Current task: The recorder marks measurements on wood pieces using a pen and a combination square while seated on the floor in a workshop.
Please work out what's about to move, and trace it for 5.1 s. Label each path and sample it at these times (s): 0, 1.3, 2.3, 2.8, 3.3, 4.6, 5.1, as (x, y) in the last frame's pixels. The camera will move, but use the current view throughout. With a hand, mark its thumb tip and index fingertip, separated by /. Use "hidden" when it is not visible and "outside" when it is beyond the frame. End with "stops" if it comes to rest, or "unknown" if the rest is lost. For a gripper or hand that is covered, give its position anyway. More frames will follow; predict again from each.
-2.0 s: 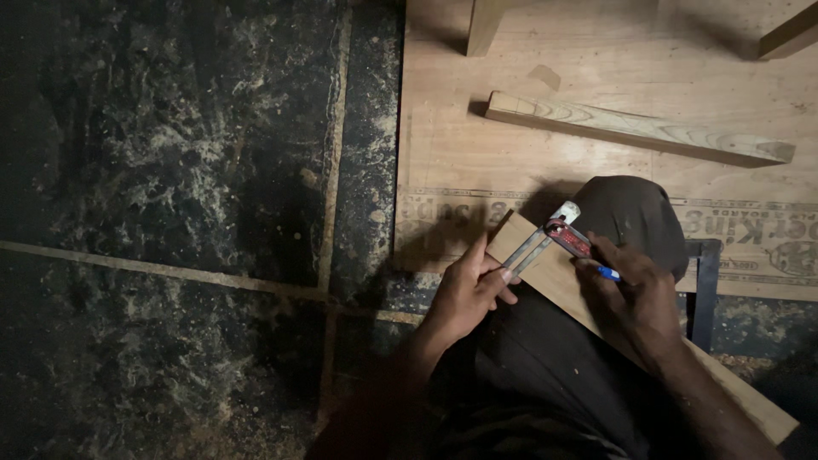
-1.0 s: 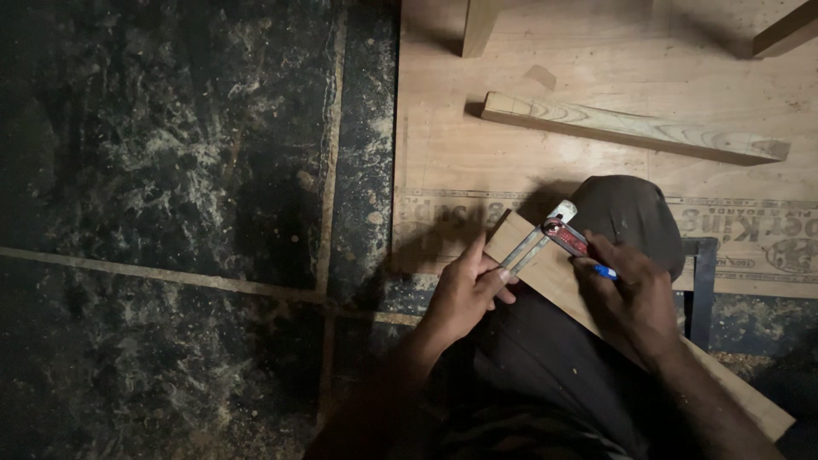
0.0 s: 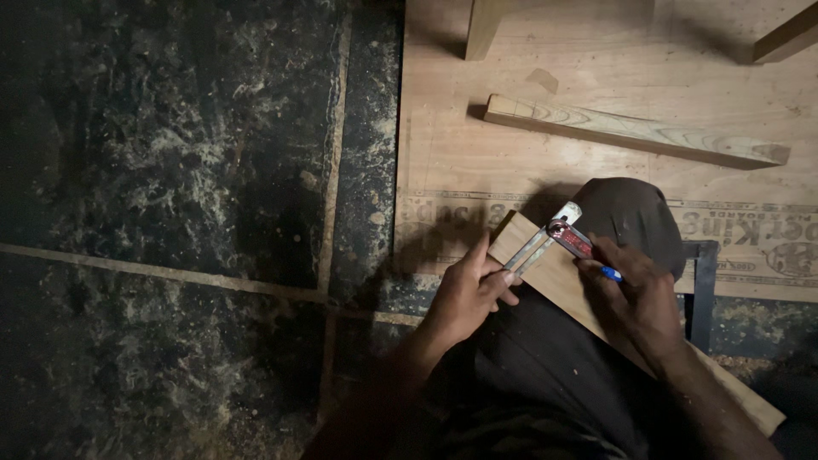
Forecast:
sliding bevel with red handle: (550, 236) (537, 224) (542, 234) (540, 234) (777, 241) outside outside
white pen with blue cap: (607, 271) (591, 260) (599, 269) (606, 262) outside hidden hidden
plain wooden plank: (630, 325) (622, 330) (623, 334) (622, 331) (623, 316) (671, 332) (671, 332)
wooden plank with visible grain: (636, 132) (636, 132) (636, 132) (636, 132) (636, 132) (692, 134) (650, 233)
left hand: (509, 272)/(486, 217) (496, 259)/(495, 227) (504, 268)/(500, 223) (495, 263)/(497, 236) (546, 220)/(530, 192) (643, 144)/(669, 102) (632, 238)/(655, 206)
right hand: (595, 273)/(594, 237) (581, 264)/(593, 228) (589, 272)/(592, 233) (582, 264)/(587, 239) (781, 300)/(777, 300) (796, 354)/(794, 354) outside/(816, 339)

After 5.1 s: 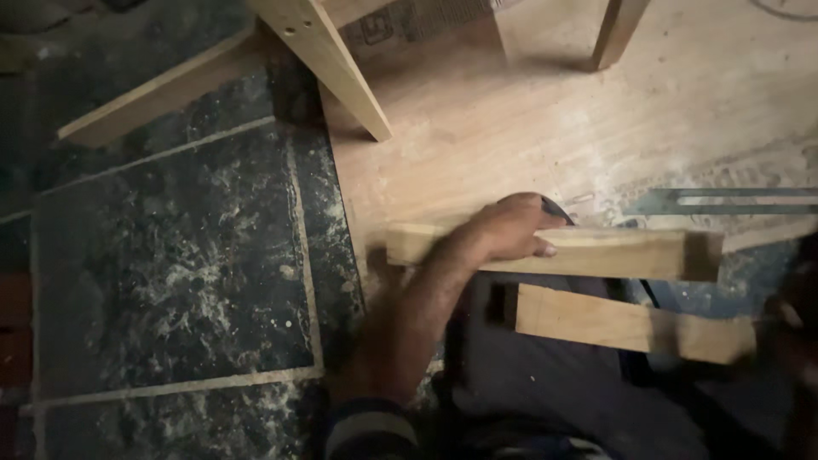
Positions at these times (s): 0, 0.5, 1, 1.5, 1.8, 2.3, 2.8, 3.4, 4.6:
sliding bevel with red handle: (760, 201) (628, 154) (442, 219) (439, 235) (441, 237) (454, 252) (482, 264) (478, 270) (457, 279)
white pen with blue cap: hidden (736, 196) (505, 183) (491, 194) (488, 198) (504, 216) (542, 235) (541, 245) (514, 252)
wooden plank with visible grain: (556, 250) (552, 250) (551, 260) (551, 260) (560, 261) (562, 255) (570, 271) (569, 277) (566, 281)
left hand: (552, 258)/(566, 225) (543, 252)/(556, 239) (553, 298)/(541, 269) (414, 253)/(356, 241) (406, 252)/(407, 244) (423, 279)/(424, 272) (469, 302)/(434, 265) (467, 311)/(435, 275) (448, 305)/(455, 298)
right hand: (791, 303)/(793, 307) (678, 193)/(673, 196) (482, 204)/(480, 204) (471, 221)/(477, 222) (475, 222)/(479, 219) (487, 234)/(486, 224) (521, 251)/(521, 240) (522, 265)/(513, 241) (495, 271)/(485, 249)

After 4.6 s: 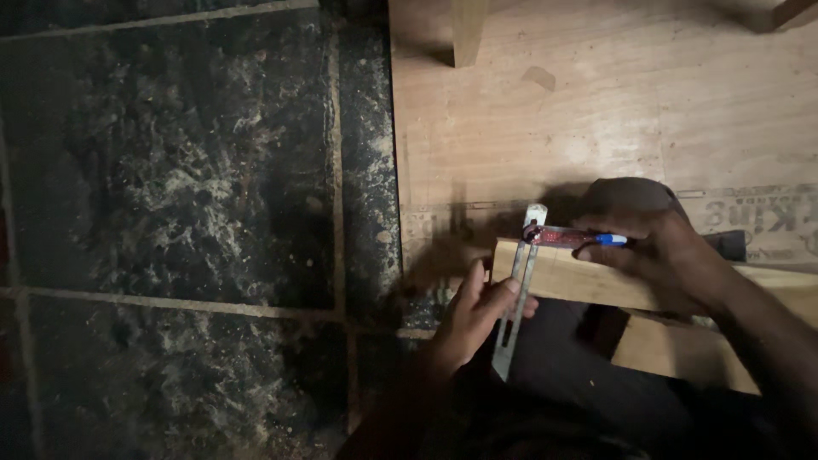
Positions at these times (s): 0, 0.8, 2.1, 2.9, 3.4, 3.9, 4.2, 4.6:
sliding bevel with red handle: (527, 252) (540, 264) (554, 281) (552, 278) (551, 271) (553, 274) (549, 276) (547, 281)
white pen with blue cap: (615, 239) (625, 249) (653, 275) (647, 270) (704, 226) (587, 298) (579, 288) (533, 374)
wooden plank with visible grain: (665, 284) (672, 280) (648, 306) (657, 302) (665, 289) (680, 291) (683, 295) (677, 299)
left hand: (512, 281)/(511, 266) (503, 270)/(525, 272) (546, 303)/(516, 271) (546, 315)/(513, 280) (548, 316)/(522, 277) (548, 325)/(524, 286) (544, 328)/(520, 293) (490, 298)/(521, 287)
right hand: (585, 258)/(573, 225) (603, 273)/(585, 234) (625, 287)/(600, 253) (630, 288)/(602, 247) (665, 227)/(665, 205) (572, 311)/(565, 303) (554, 303)/(566, 296) (559, 371)/(533, 344)

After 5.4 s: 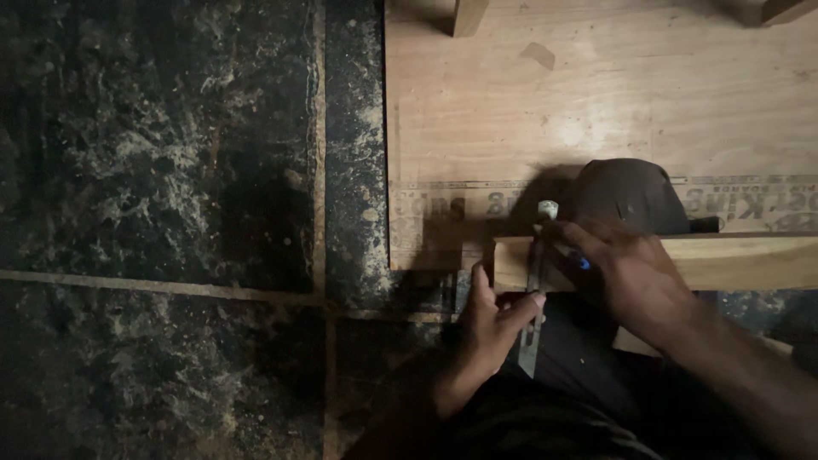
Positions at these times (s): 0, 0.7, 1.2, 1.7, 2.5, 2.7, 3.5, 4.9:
sliding bevel with red handle: (541, 249) (540, 246) (537, 247) (519, 200) (435, 134) (510, 162) (617, 225) (541, 197)
white pen with blue cap: (573, 257) (605, 308) (752, 210) (748, 225) (664, 227) (656, 233) (753, 212) (622, 235)
wooden plank with visible grain: (675, 263) (688, 255) (680, 260) (660, 248) (639, 224) (642, 230) (635, 231) (663, 218)
left hand: (538, 297)/(517, 271) (537, 290)/(513, 253) (535, 289)/(504, 248) (504, 277)/(513, 296) (439, 244)/(460, 250) (500, 248)/(517, 257) (566, 291)/(560, 291) (490, 140)/(474, 116)
right hand: (576, 265)/(563, 223) (582, 299)/(585, 278) (717, 260)/(726, 207) (703, 265)/(716, 223) (672, 272)/(643, 228) (670, 275)/(637, 237) (738, 225)/(716, 217) (600, 250)/(581, 236)

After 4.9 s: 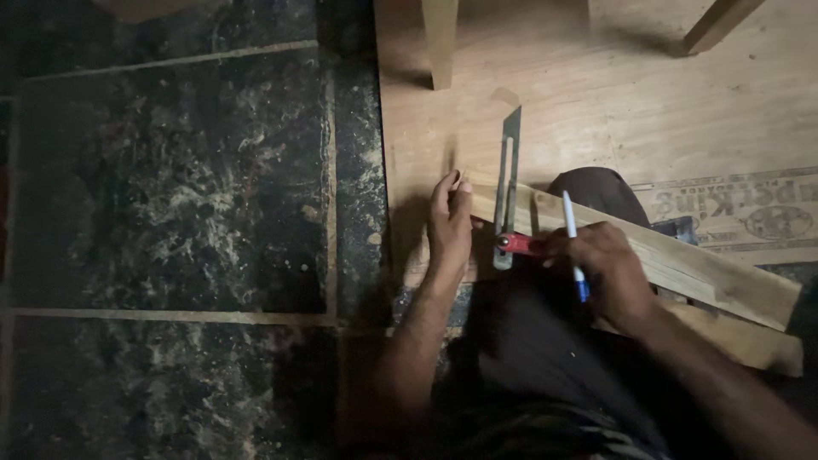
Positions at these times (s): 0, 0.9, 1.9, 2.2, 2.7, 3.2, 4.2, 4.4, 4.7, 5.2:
sliding bevel with red handle: (506, 220) (509, 201) (509, 202) (517, 205) (517, 193) (509, 201) (518, 203) (523, 207) (525, 213) (537, 211)
white pen with blue cap: (574, 245) (560, 237) (578, 245) (581, 244) (544, 182) (520, 182) (604, 222) (614, 234) (613, 239) (623, 234)
wooden plank with visible grain: (633, 249) (635, 242) (636, 248) (645, 248) (649, 246) (640, 244) (638, 250) (642, 263) (645, 272) (653, 265)
left hand: (467, 184)/(457, 170) (519, 214)/(533, 210) (517, 215)/(536, 226) (524, 218)/(538, 219) (537, 220)/(535, 203) (513, 207)/(534, 200) (520, 219)/(546, 232) (526, 224)/(550, 233) (527, 230)/(539, 223) (541, 232)/(556, 230)
right hand: (560, 261)/(541, 248) (557, 267)/(538, 237) (564, 262)/(557, 240) (554, 262)/(554, 241) (515, 202)/(518, 196) (502, 203)/(508, 193) (579, 245)/(581, 213) (581, 247)/(592, 216) (584, 254)/(587, 220) (590, 250)/(597, 214)

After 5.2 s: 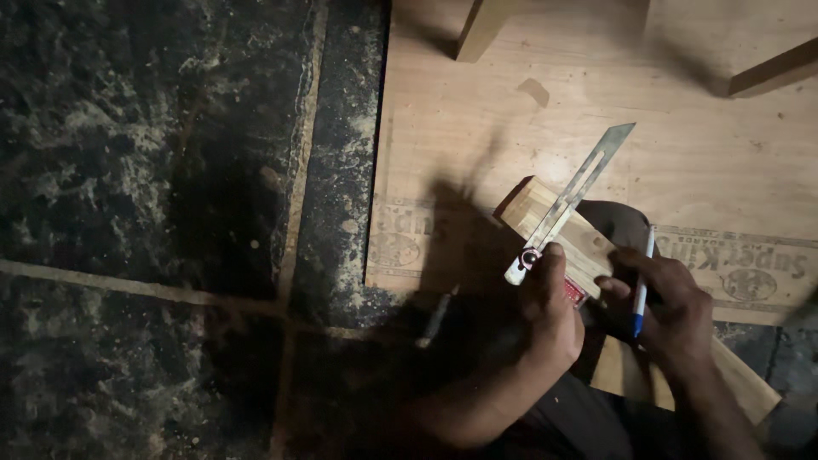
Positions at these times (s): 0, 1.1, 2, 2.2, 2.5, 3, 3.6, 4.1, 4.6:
sliding bevel with red handle: (547, 227) (554, 218) (550, 212) (535, 235) (542, 229) (477, 204) (489, 198) (487, 195) (477, 127)
white pen with blue cap: (644, 281) (594, 231) (537, 263) (584, 189) (651, 212) (617, 270) (632, 323) (737, 360) (737, 275)
wooden plank with visible grain: (636, 299) (637, 302) (634, 300) (620, 302) (626, 302) (641, 310) (639, 313) (599, 298) (611, 191)
left hand: (551, 255)/(559, 250) (549, 252)/(564, 242) (548, 257)/(561, 245) (544, 254)/(556, 246) (543, 255)/(551, 248) (485, 220)/(488, 216) (484, 217)/(491, 218) (480, 219)/(491, 215) (476, 143)/(468, 129)
right hand: (602, 288)/(622, 253) (563, 241)/(557, 225) (538, 262)/(533, 241) (558, 208)/(554, 202) (611, 209)/(610, 198) (590, 252)/(597, 243) (598, 298)/(592, 283) (700, 398)/(725, 354) (704, 282)/(711, 242)

